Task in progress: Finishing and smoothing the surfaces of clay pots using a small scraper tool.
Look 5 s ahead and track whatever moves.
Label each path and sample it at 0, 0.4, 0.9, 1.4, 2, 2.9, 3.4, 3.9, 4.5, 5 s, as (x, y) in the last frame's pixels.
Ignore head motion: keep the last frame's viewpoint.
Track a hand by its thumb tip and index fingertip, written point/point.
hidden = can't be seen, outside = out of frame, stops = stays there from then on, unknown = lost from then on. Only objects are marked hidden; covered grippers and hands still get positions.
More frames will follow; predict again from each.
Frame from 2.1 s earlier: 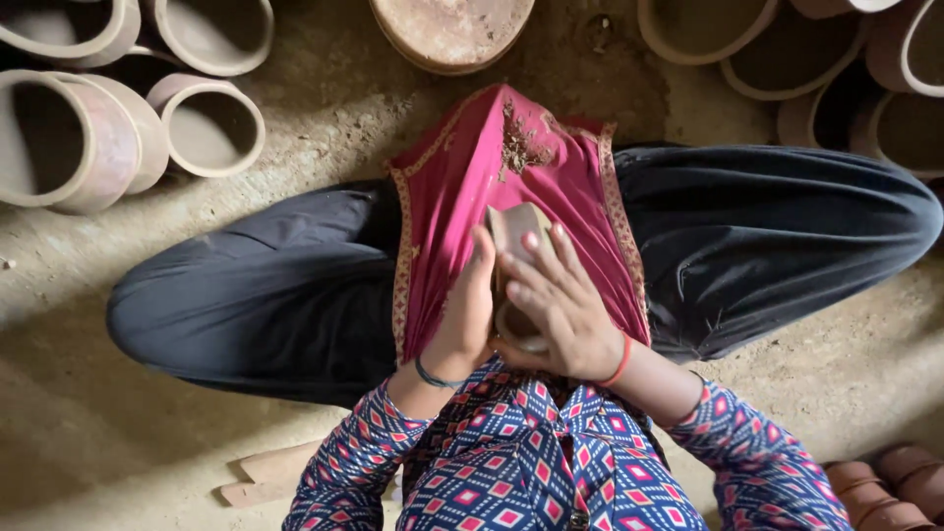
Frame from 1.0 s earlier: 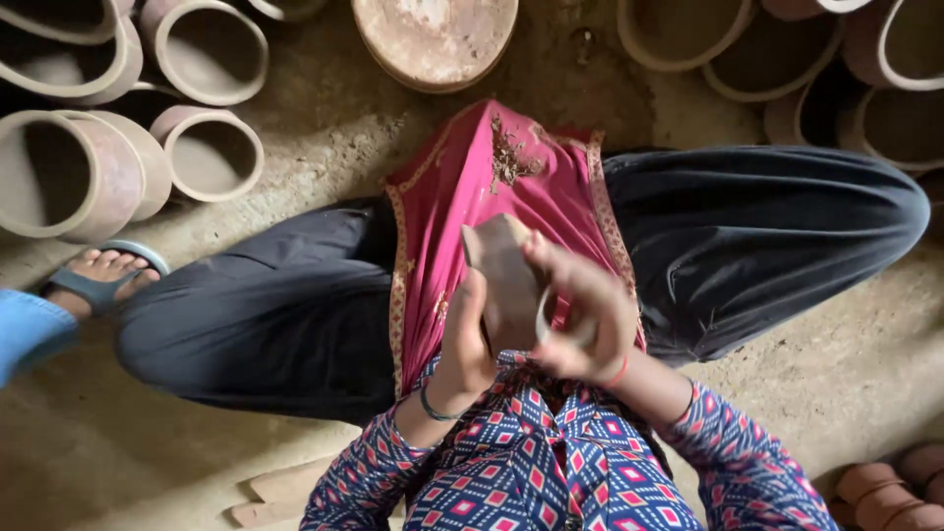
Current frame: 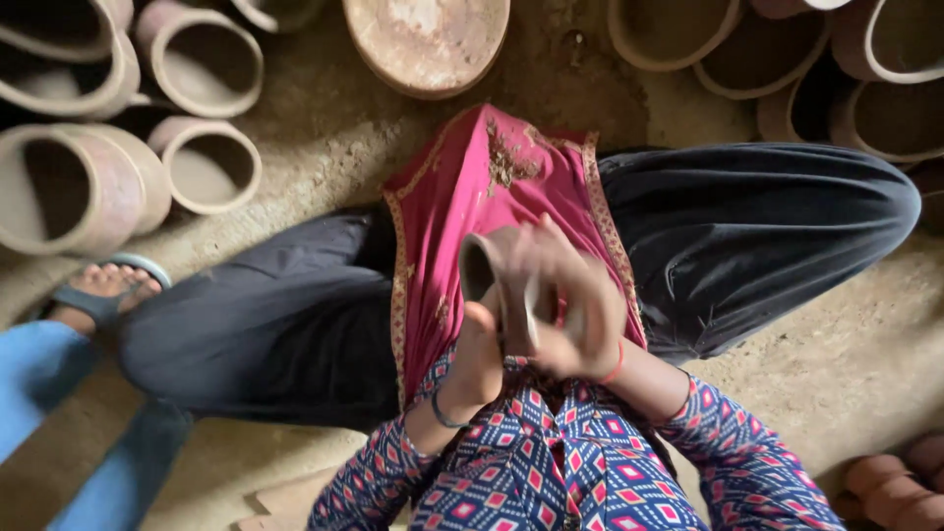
small clay pot: (501, 288) (525, 311) (488, 270) (496, 282) (510, 298) (489, 287) (486, 292) (516, 305) (502, 286) (544, 319)
metal ring scraper: (549, 307) (514, 238) (544, 313) (537, 279) (536, 223) (529, 317) (537, 308) (549, 235) (530, 367) (546, 246)
left hand: (469, 313)/(512, 256) (540, 372)/(533, 363) (471, 275)/(506, 249) (471, 312)/(513, 253) (529, 354)/(534, 348) (472, 340)/(527, 270) (509, 361)/(534, 305) (485, 327)/(524, 302) (470, 297)/(523, 278) (586, 372)/(577, 352)
right hand: (510, 300)/(532, 240) (554, 206)/(521, 209) (549, 317)/(555, 242) (513, 290)/(537, 224) (552, 207)/(520, 207) (501, 354)/(513, 284) (517, 346)/(520, 276) (532, 336)/(516, 284) (517, 362)/(524, 294) (554, 227)/(531, 240)

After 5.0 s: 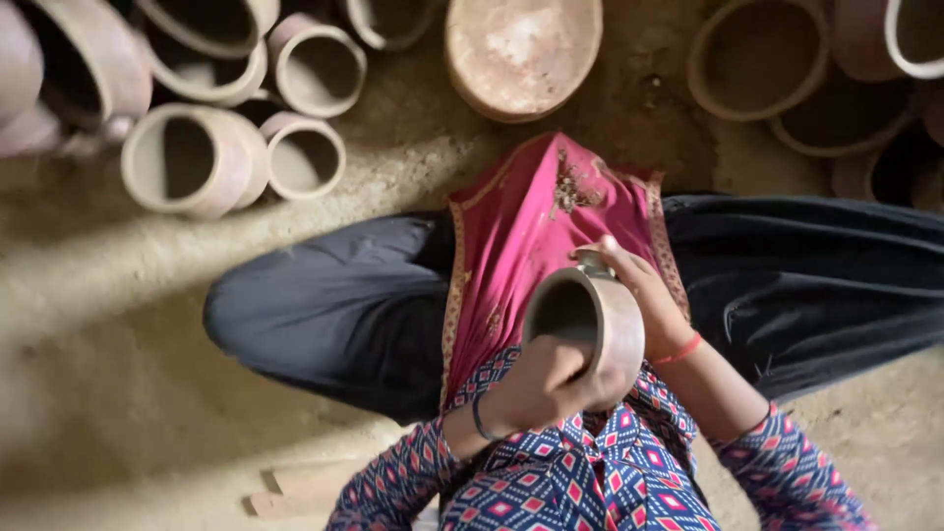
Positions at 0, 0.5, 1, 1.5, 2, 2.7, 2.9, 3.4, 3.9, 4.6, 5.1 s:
small clay pot: (584, 333) (572, 304) (629, 360) (570, 295) (634, 331) (559, 250) (566, 261) (494, 93) (507, 81) (531, 77) (503, 72)
metal ring scraper: (593, 263) (571, 362) hidden hidden hidden (583, 235) (573, 179) (557, 85) (553, 58) (547, 10) (574, 30)
left hand: (623, 389)/(614, 370) (536, 263)/(590, 272) (627, 423)/(636, 378) (554, 263)/(601, 270) (619, 388)/(616, 354) (546, 255)/(581, 248) (574, 280)/(581, 259) (533, 128)/(528, 130) (533, 122)/(533, 124) (517, 131)/(514, 134) (557, 101)/(540, 74)
right hand: (603, 245)/(578, 256) (573, 360)/(577, 300) (623, 299)/(600, 300) (579, 321)/(580, 274) (621, 281)/(599, 274) (567, 255)/(574, 205) (566, 197)/(557, 187) (595, 83)/(566, 73) outside (546, 35)/(527, 27) (582, 43)/(577, 15)

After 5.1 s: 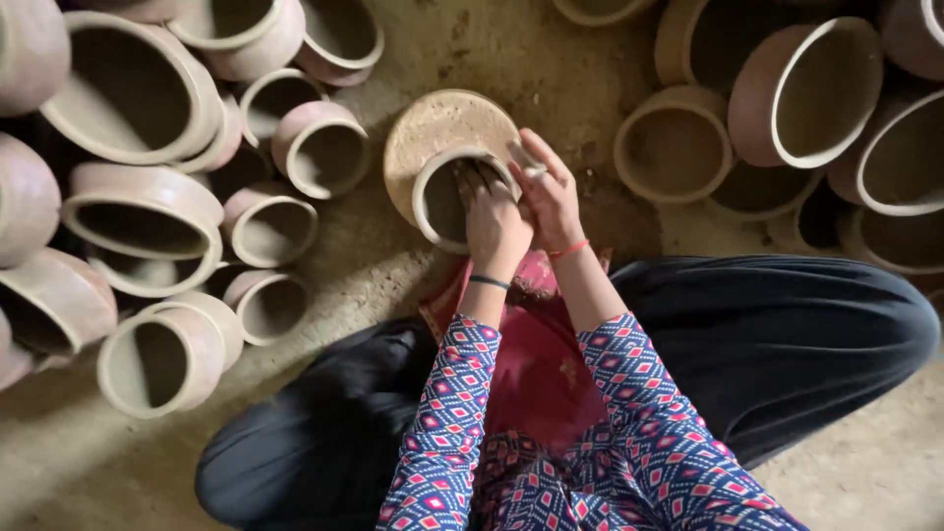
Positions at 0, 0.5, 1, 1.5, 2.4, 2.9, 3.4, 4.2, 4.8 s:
small clay pot: (463, 199) (464, 202) (474, 207) (478, 203) (468, 207) (474, 238) (459, 223) (422, 189) (431, 213)
metal ring scraper: (524, 159) (511, 165) (509, 171) (516, 187) (530, 216) (454, 190) (476, 183) (421, 139) (468, 192)
left hand: (519, 214)/(500, 190) (514, 215)/(497, 189) (521, 221)/(506, 186) (525, 221)/(517, 207) (516, 221)/(512, 208) (445, 196)/(421, 161) (436, 207)/(420, 169) (387, 165)/(367, 159) (399, 203)/(392, 174)
right hand: (533, 174)/(525, 142) (515, 178)/(511, 139) (516, 180)/(501, 147) (459, 151)/(425, 145) (512, 231)/(506, 195) (454, 188)/(455, 164) (470, 212)/(457, 178) (418, 143)/(426, 110) (448, 211)/(444, 177)

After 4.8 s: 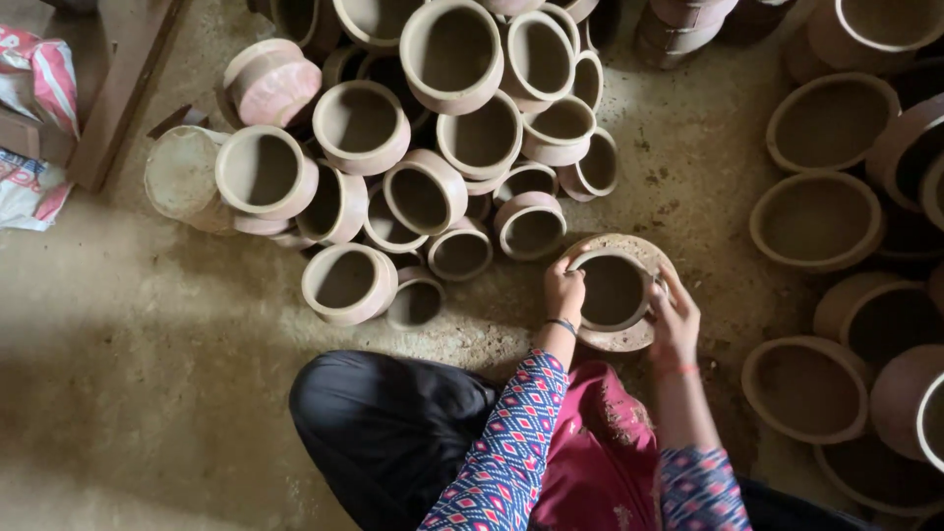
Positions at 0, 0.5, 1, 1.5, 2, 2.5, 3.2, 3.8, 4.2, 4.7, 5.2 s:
small clay pot: (611, 289) (622, 276) (649, 394) (696, 512) (665, 479) (667, 514) (696, 491) outside (623, 441) (562, 393) (662, 504)
metal ring scraper: (658, 288) (636, 372) (730, 374) (798, 515) (745, 474) (698, 509) (784, 471) outside (785, 517) (754, 500) (762, 484)
left hand: (585, 271)/(593, 249) (611, 293)/(585, 271) (589, 327)/(608, 344) (594, 388)/(649, 454) (626, 382)/(649, 416) (634, 447)/(648, 452) (614, 388)/(668, 431) (599, 474)/(652, 489) (561, 402)/(623, 430) (531, 396)/(547, 399) (599, 428)/(628, 403)
right hand: (637, 292)/(642, 269) (657, 372)/(649, 361) (734, 385)/(751, 343) outside/(751, 474) (747, 479)/(753, 435) outside/(666, 489) (804, 496)/(796, 438) outside/(771, 503) (683, 479)/(657, 431) (798, 516)/(736, 454) (809, 508)/(744, 463)

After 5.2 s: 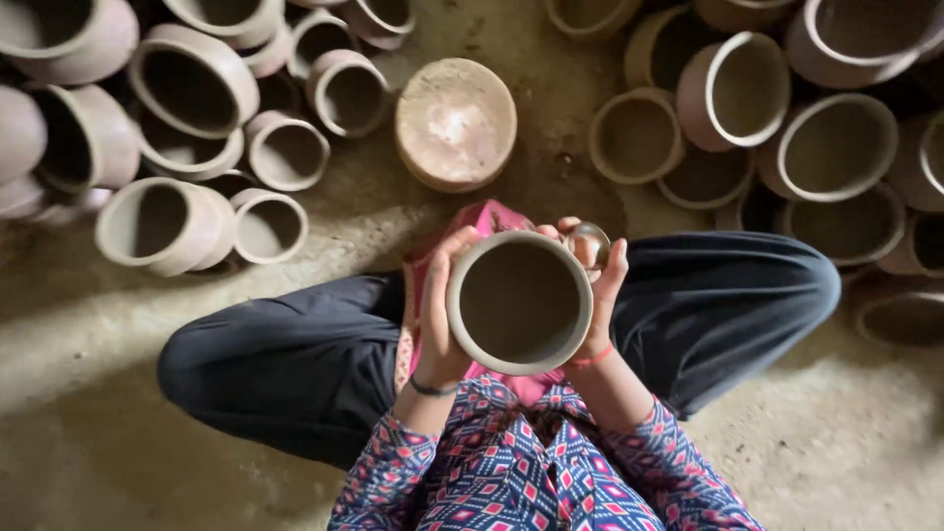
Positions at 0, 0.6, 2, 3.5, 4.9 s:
small clay pot: (519, 301) (512, 309) (491, 310) (227, 160) (214, 146)
metal ring scraper: (587, 245) (612, 318) (538, 311) (511, 278) (517, 277)
left hand: (437, 264)/(457, 233) (487, 328)/(481, 266) (462, 320)/(456, 258) (242, 191)/(245, 183) (245, 168)/(260, 170)
right hand: (622, 242)/(570, 236) (645, 346)/(580, 288) (524, 361)/(509, 290) (493, 310)/(491, 266) (508, 294)/(512, 252)

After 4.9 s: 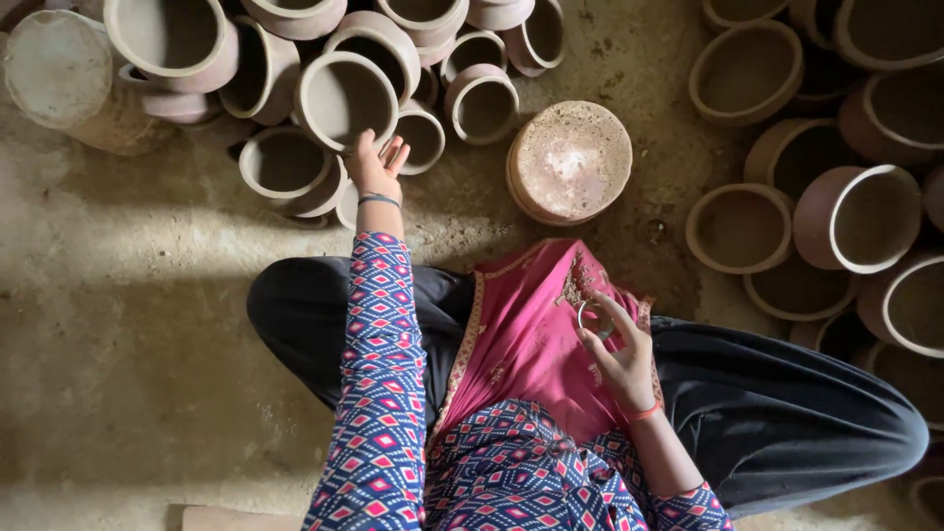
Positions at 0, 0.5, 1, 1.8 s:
small clay pot: (347, 102) (403, 157) (418, 178) (439, 189)
metal ring scraper: (596, 319) (600, 315) (598, 314) (711, 353)
left hand: (366, 130)/(374, 136) (396, 184)/(385, 174) (411, 197)/(393, 191) (393, 166)/(382, 165)
right hand: (582, 331)/(598, 293) (585, 331)/(598, 294) (584, 327)/(600, 292) (691, 362)/(710, 328)

